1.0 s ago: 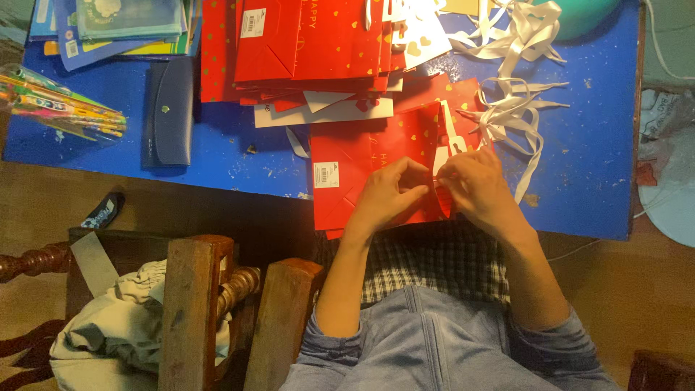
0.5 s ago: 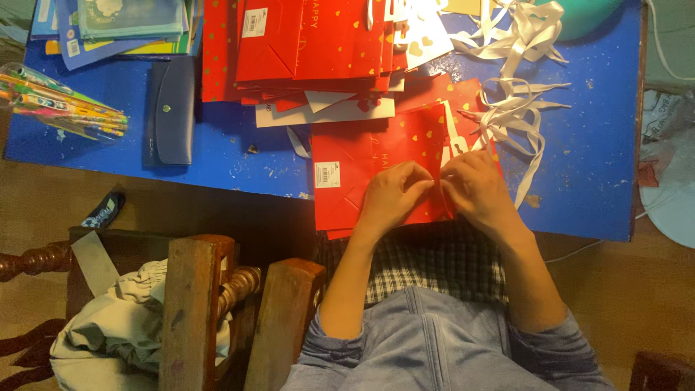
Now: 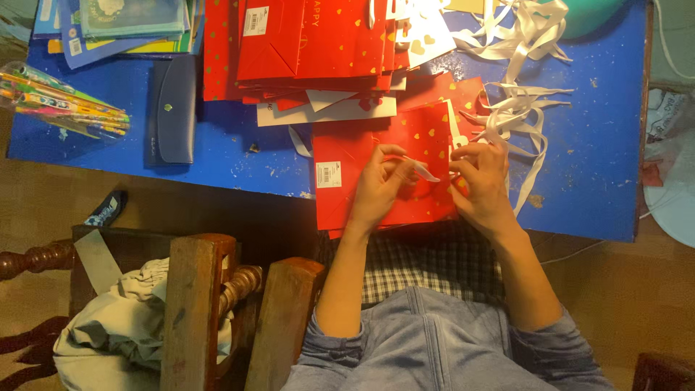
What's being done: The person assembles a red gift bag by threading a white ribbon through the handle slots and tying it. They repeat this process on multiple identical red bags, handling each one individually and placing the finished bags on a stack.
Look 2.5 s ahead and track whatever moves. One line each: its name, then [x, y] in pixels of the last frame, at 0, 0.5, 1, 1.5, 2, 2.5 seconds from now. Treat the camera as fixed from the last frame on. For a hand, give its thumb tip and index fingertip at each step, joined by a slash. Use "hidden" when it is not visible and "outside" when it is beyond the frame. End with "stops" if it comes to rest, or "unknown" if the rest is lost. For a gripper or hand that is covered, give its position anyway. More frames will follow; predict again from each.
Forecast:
white ribbon handle: [419, 168] [400, 161] [410, 152] [419, 155] [397, 168] [380, 158]
left hand: [409, 161]/[407, 155] [395, 153]/[396, 153] [419, 166]/[416, 170] [425, 176]/[421, 172] [427, 189]/[424, 160] [405, 158]/[406, 159]

